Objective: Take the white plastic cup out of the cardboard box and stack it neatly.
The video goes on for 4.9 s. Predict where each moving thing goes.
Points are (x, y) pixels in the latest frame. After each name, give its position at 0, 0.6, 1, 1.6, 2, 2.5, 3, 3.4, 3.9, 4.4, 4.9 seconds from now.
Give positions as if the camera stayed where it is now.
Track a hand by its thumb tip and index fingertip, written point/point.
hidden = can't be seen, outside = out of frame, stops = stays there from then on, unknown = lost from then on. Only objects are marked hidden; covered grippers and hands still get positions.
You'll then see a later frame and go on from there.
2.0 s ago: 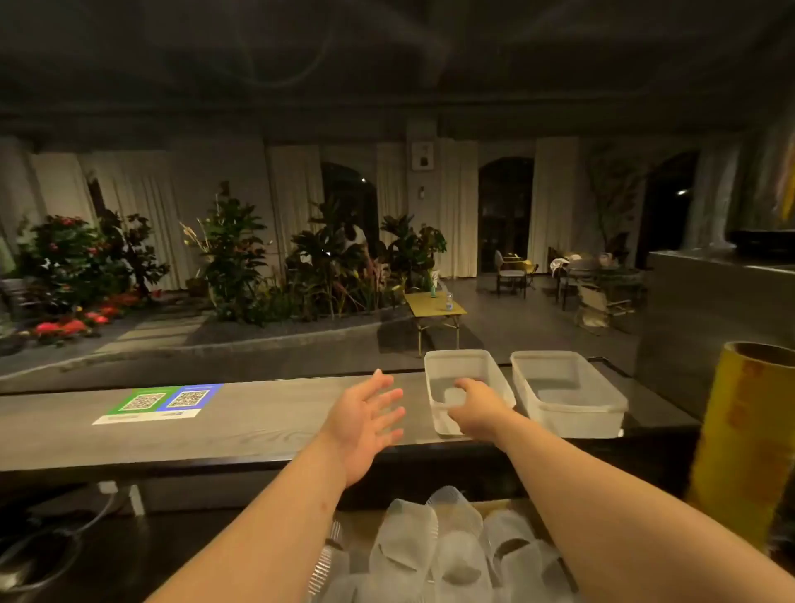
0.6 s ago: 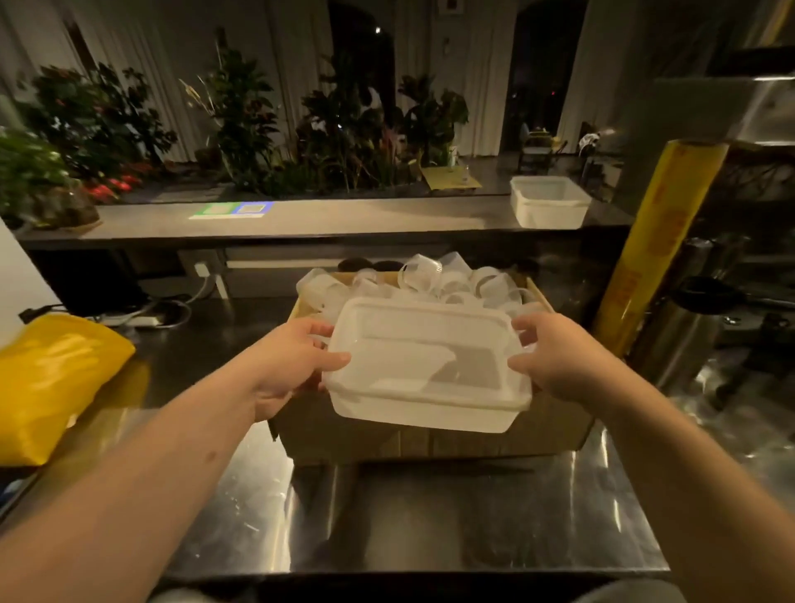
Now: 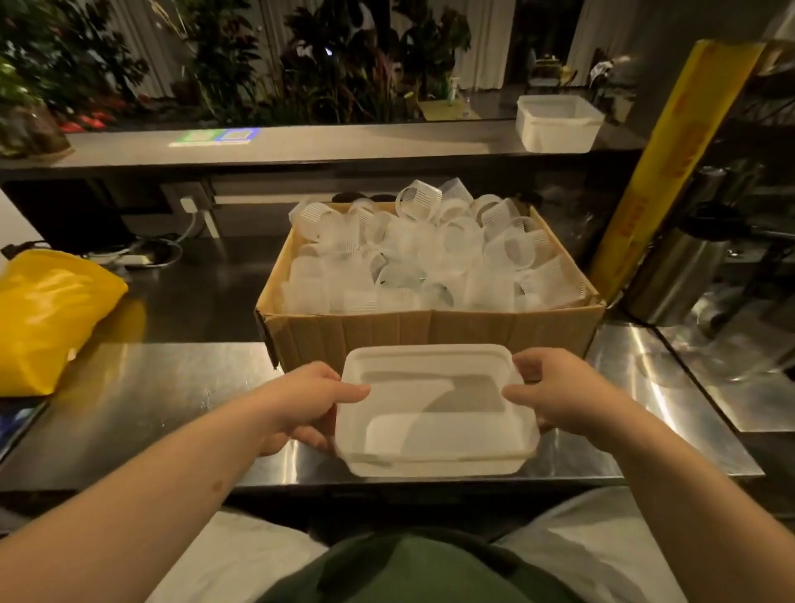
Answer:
white rectangular plastic tub: (436, 410) (429, 427) (426, 390) stops
stack of ribbed translucent cups: hidden hidden hidden hidden (423, 266) (423, 278) (395, 255) (400, 261) (409, 268) (400, 260) (396, 264)
ribbed translucent plastic cup: hidden hidden hidden hidden hidden hidden hidden hidden hidden (490, 290) (446, 255)
left hand: (367, 387)/(360, 397) (388, 410)/(369, 415) (398, 364)/(388, 366) (411, 280)/(419, 263) (423, 267)/(425, 244) (414, 273)/(416, 247) (395, 233)/(398, 235) (399, 252)/(400, 238) (423, 270)/(406, 248) (420, 263)/(401, 245) (415, 266)/(397, 244)
right hand: (500, 392)/(498, 373) (476, 423)/(482, 415) (469, 354)/(474, 340) (461, 275)/(455, 267) (442, 260)/(442, 255) (433, 244)/(421, 233) (410, 266)/(417, 253) (453, 268)/(479, 231) (413, 290)/(416, 230) (478, 295)/(485, 295) (423, 281)/(440, 228)

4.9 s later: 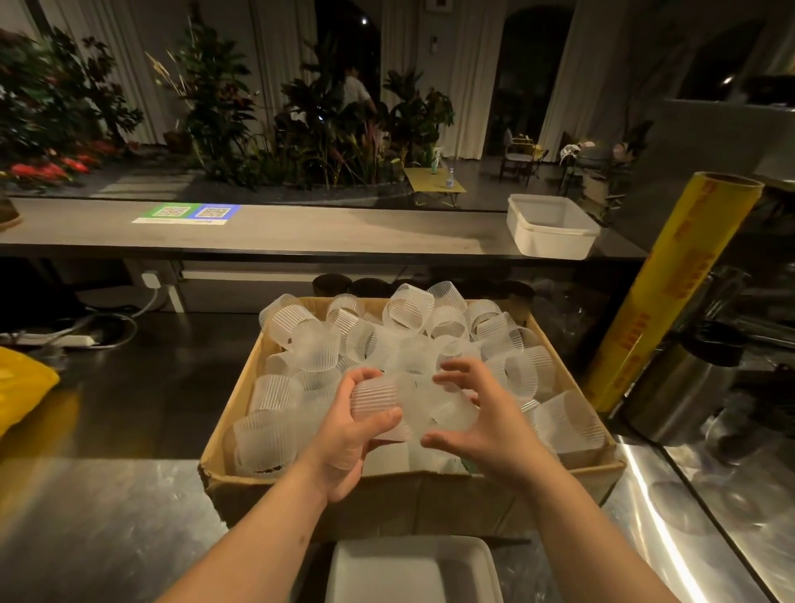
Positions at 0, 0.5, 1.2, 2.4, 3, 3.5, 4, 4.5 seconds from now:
stack of ribbed translucent cups: (383, 408) (392, 409) (389, 408) (390, 404) (386, 400) (385, 398) (382, 391) (395, 397)
ribbed translucent plastic cup: (566, 423) (566, 423) (555, 411) hidden hidden hidden hidden hidden
ribbed translucent plastic cup: hidden hidden hidden hidden hidden hidden (427, 363) (434, 380)
left hand: (406, 417)/(384, 376) (417, 423)/(391, 378) (415, 421)/(389, 378) (406, 414)/(384, 378) (397, 397)/(379, 375) (392, 396)/(373, 373) (387, 392)/(365, 370) (402, 399)/(378, 372)
right hand: (416, 438)/(437, 366) (409, 382)/(402, 364) (536, 418)/(575, 381) (435, 349)/(438, 335) (441, 402)/(444, 361) (418, 410)/(406, 386) (434, 374)/(432, 377) (448, 396)/(453, 401)

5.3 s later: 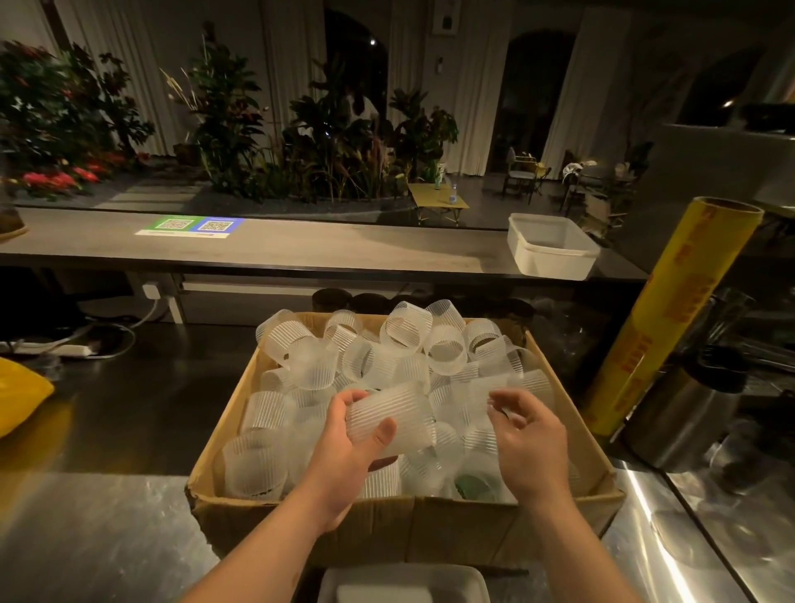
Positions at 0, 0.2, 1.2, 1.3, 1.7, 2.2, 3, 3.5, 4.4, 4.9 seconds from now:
stack of ribbed translucent cups: (389, 419) (390, 420) (389, 417) (383, 415) (400, 418) (388, 414) (396, 423) (402, 419) stops
ribbed translucent plastic cup: (489, 400) (448, 402) hidden hidden hidden hidden hidden hidden hidden hidden
ribbed translucent plastic cup: hidden hidden (450, 382) (433, 385) hidden hidden hidden hidden hidden hidden
ribbed translucent plastic cup: hidden hidden hidden hidden hidden (432, 455) (458, 410) hidden hidden hidden
right hand: (489, 409)/(488, 389) (448, 418)/(457, 381) (459, 403)/(465, 411) (443, 412)/(451, 422) (449, 433)/(458, 441) (420, 451)/(435, 417) (446, 412)/(435, 422) (490, 396)/(496, 388) (458, 425)/(438, 418) (478, 425)/(492, 442)

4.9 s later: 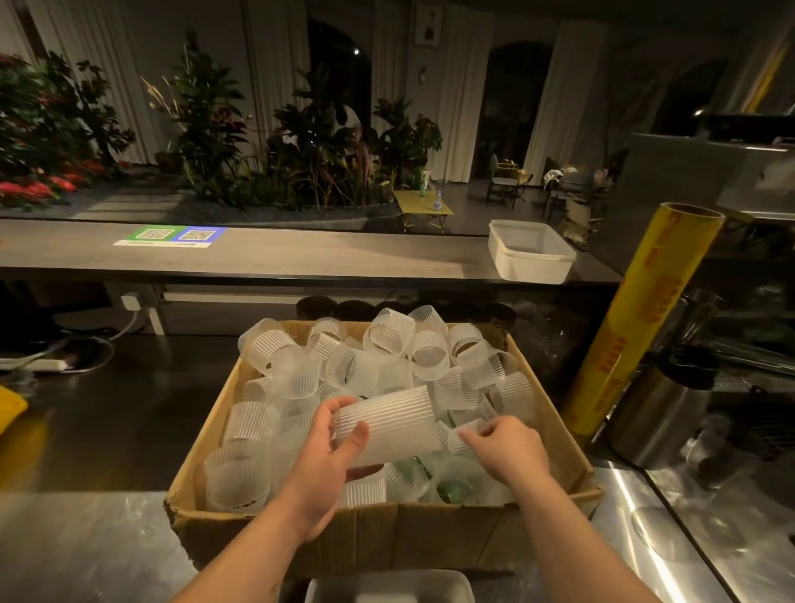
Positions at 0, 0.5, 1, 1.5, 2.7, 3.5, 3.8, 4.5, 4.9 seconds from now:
stack of ribbed translucent cups: (386, 426) (381, 421) (386, 420) (384, 421) (381, 410) (386, 409) (393, 408) (375, 385) (375, 398)
ribbed translucent plastic cup: (468, 440) (446, 384) hidden hidden hidden hidden hidden hidden hidden
ribbed translucent plastic cup: hidden hidden hidden hidden hidden hidden hidden (366, 478) (442, 463)
left hand: (369, 426)/(365, 402) (365, 420)/(358, 398) (365, 420)/(357, 397) (361, 419)/(353, 398) (352, 411)/(346, 391) (357, 417)/(348, 395) (358, 418)/(353, 395) (329, 392)/(331, 372) (333, 404)/(331, 383)
right hand: (460, 428)/(474, 444) (441, 402)/(445, 414) (451, 395)/(436, 398) (452, 445)/(454, 457) (401, 491)/(401, 489) (454, 403)/(456, 400) (438, 399)/(437, 382) (374, 472)/(375, 460) (453, 434)/(451, 443)

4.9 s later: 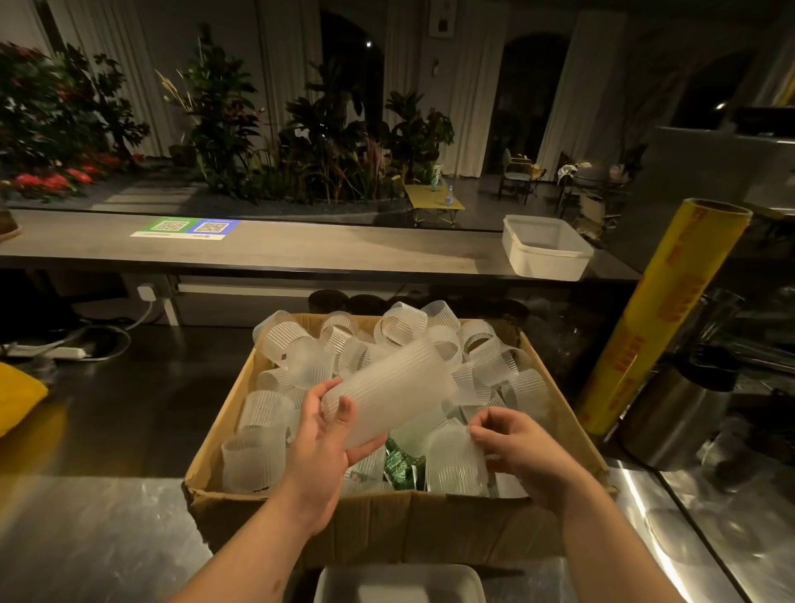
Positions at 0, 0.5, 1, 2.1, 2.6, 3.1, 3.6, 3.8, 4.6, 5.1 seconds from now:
stack of ribbed translucent cups: (389, 392) (419, 402) (415, 393) (360, 365) (316, 374) (301, 380) (313, 390) (327, 398) (306, 390) (307, 389)
ribbed translucent plastic cup: (455, 459) (491, 375) hidden hidden hidden hidden hidden hidden hidden hidden
ribbed translucent plastic cup: hidden hidden hidden hidden hidden (335, 440) (425, 365) hidden hidden hidden
ribbed translucent plastic cup: hidden hidden hidden hidden hidden hidden hidden hidden (335, 466) (400, 357)
left hand: (347, 398)/(345, 376) (377, 411)/(367, 385) (371, 393)/(369, 374) (301, 370)/(307, 354) (270, 368)/(278, 359) (265, 381)/(256, 367) (277, 392)/(268, 368) (286, 396)/(275, 371) (265, 391)/(254, 370) (271, 383)/(257, 371)
right hand: (466, 430)/(464, 439) (512, 385)/(507, 384) (476, 386)/(463, 393) (430, 325)/(438, 306) (357, 357)/(361, 317) (316, 445)/(348, 405) (410, 373)/(429, 332) (374, 378)/(378, 337) (332, 485)/(323, 425) (396, 363)/(414, 331)

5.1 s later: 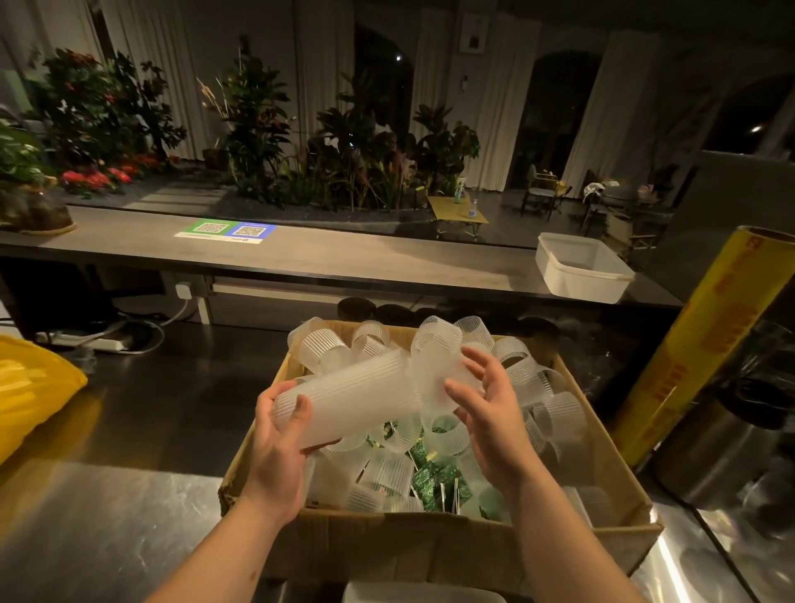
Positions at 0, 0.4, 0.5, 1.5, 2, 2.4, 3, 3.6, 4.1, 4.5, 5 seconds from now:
stack of ribbed translucent cups: (347, 398) (346, 389) (341, 389) (295, 353) (367, 391) (371, 388) (371, 399) (348, 382) (358, 389) (374, 399) (419, 483)
ribbed translucent plastic cup: hidden hidden hidden (349, 446) (451, 347) (435, 358) hidden hidden hidden hidden hidden
ribbed translucent plastic cup: hidden hidden hidden hidden hidden hidden hidden (386, 465) (473, 344) hidden hidden
left hand: (313, 390)/(298, 377) (303, 395)/(296, 380) (298, 393)/(293, 379) (238, 363)/(238, 359) (319, 390)/(315, 378) (313, 391)/(310, 383) (322, 399)/(319, 386) (296, 390)/(295, 381) (304, 392)/(306, 383) (324, 396)/(325, 390) (375, 567)/(365, 484)
right hand: (441, 379)/(455, 347) (411, 365)/(405, 348) (399, 372)/(399, 341) (372, 429)/(370, 435) (479, 356)/(473, 347) (443, 384)/(430, 383) (430, 354)/(423, 332) (379, 436)/(378, 435) (485, 342)/(487, 350) (419, 379)/(430, 324) (449, 479)/(441, 385)

